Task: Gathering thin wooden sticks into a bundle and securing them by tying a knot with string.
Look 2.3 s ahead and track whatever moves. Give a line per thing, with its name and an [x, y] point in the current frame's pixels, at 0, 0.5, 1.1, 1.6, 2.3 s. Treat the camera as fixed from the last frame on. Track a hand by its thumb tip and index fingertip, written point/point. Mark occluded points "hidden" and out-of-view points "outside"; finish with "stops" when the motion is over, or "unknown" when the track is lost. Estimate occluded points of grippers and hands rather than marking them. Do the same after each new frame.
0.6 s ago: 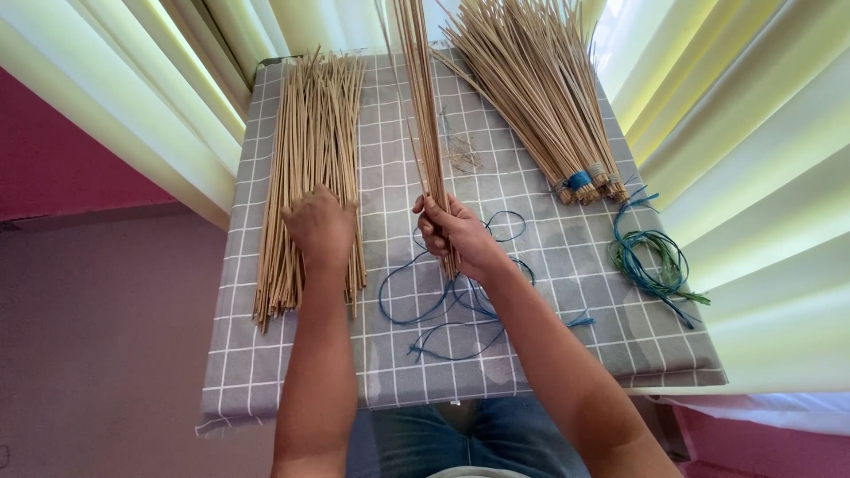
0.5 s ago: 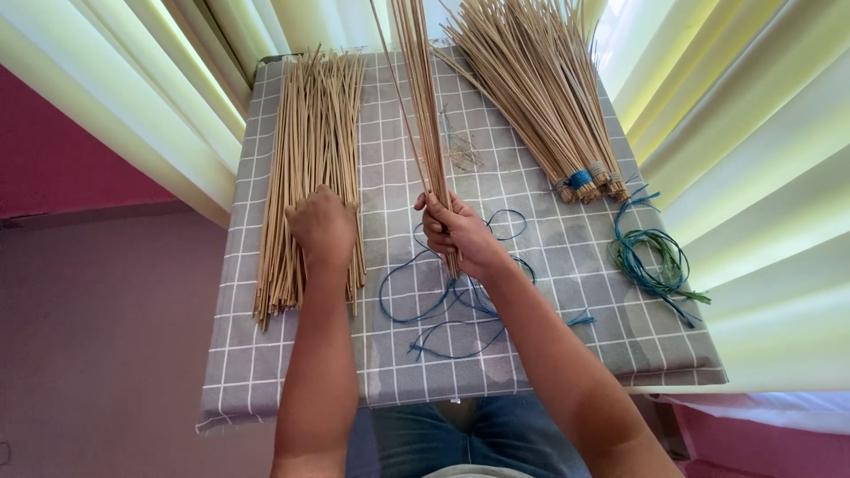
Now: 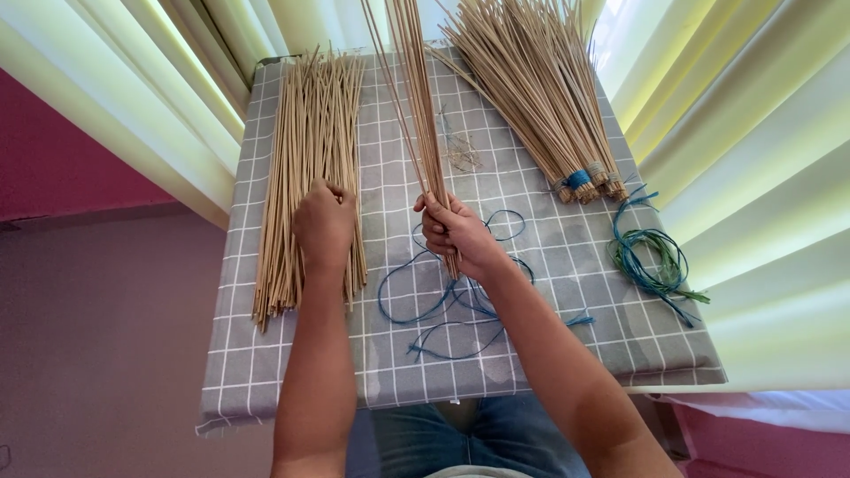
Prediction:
small bundle of thin wooden sticks: [426, 133] [408, 134] [418, 135] [422, 135] [415, 137]
left hand: [343, 194]/[339, 197] [389, 163]/[377, 163] [337, 165]/[330, 172] [331, 207]/[326, 214] [387, 165]/[386, 170]
right hand: [429, 193]/[419, 206] [415, 203]/[406, 212] [417, 201]/[420, 217] [423, 194]/[418, 213] [412, 203]/[410, 212]

